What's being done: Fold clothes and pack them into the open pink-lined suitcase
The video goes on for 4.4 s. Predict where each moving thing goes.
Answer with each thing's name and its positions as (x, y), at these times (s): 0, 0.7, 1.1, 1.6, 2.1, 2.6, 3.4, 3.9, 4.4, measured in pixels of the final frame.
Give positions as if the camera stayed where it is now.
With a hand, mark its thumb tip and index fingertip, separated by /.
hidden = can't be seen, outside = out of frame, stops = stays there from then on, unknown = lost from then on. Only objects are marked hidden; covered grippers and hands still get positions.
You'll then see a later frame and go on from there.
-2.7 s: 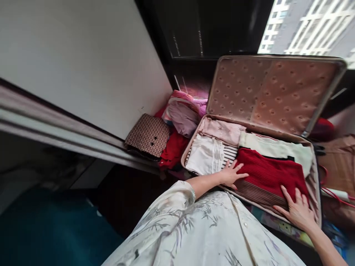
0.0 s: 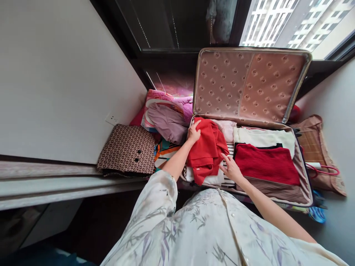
orange-red garment: (207, 149) (207, 146) (206, 145) (204, 140) stops
teal, orange and white patterned garment: (165, 154) (165, 154) (165, 154) (165, 154) (159, 155) (140, 179) (250, 141) (246, 168) (240, 170)
left hand: (199, 131)/(200, 119) (212, 137)/(209, 127) (199, 136)/(198, 131) (167, 167)/(159, 161) (169, 170)/(171, 163) (142, 174)/(153, 171) (206, 153)/(215, 153) (215, 177)/(222, 176) (217, 184)/(224, 165)
right hand: (220, 165)/(220, 153) (203, 182)/(197, 172) (205, 178)/(200, 170) (200, 171)/(196, 162) (196, 170)/(192, 163) (167, 154)/(173, 156) (253, 142)/(263, 128) (265, 184)/(271, 174) (248, 181)/(248, 166)

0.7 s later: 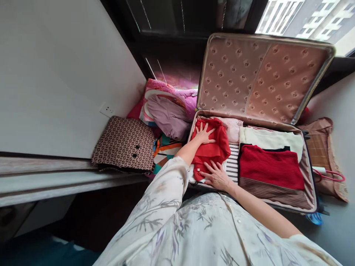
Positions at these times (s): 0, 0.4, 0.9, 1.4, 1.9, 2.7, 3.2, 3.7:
teal, orange and white patterned garment: (165, 151) (165, 151) (165, 151) (160, 154) (142, 185) (272, 152) (253, 173) (246, 175)
left hand: (216, 137)/(213, 126) (202, 135)/(201, 130) (166, 165)/(158, 158) (168, 169)/(171, 162) (141, 177)/(154, 173) (219, 161)/(228, 161) (218, 179)/(224, 179) (218, 186)/(227, 167)
right hand: (204, 183)/(199, 173) (207, 180)/(202, 172) (203, 173)/(198, 164) (198, 172)/(194, 164) (168, 154)/(174, 155) (268, 150)/(278, 134) (270, 189)/(276, 179) (251, 185)/(252, 169)

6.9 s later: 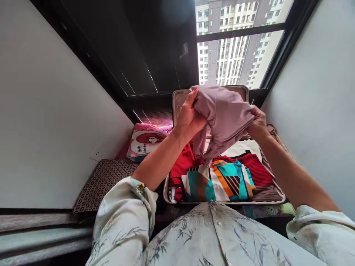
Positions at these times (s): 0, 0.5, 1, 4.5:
lilac garment: (222, 117) (222, 144) (219, 157) (228, 150)
left hand: (195, 88)/(202, 89) (198, 130)/(198, 132) (204, 163)/(201, 154) unknown
right hand: (240, 112)/(242, 113) (249, 145)/(249, 134) (234, 157)/(235, 149) (252, 139)/(256, 134)

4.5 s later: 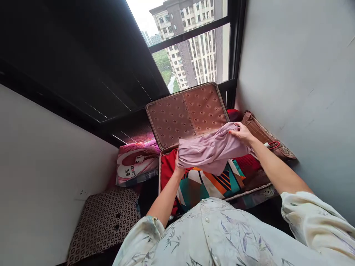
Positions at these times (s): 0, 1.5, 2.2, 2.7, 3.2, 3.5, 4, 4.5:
black garment: (149, 194) (149, 194) (149, 194) (149, 194) (149, 194) (149, 194) (149, 194) (150, 202)
right hand: (228, 133)/(231, 126) (218, 175)/(212, 164) (211, 196)/(203, 191) (210, 196)/(202, 190) (209, 196)/(203, 190) (210, 195)/(201, 189) (196, 198)/(187, 192) (182, 210)/(174, 204)

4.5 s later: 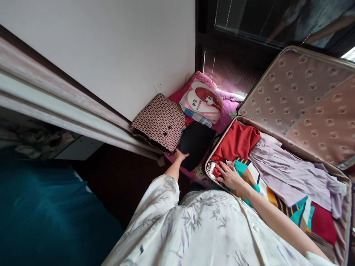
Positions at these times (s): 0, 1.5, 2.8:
black garment: (196, 143) (269, 143) (237, 156)
left hand: (188, 155)/(178, 149) (247, 132)/(247, 126) (240, 151)/(238, 135)
right hand: (217, 177)/(214, 165) (346, 168)/(306, 139) (230, 169)/(235, 156)

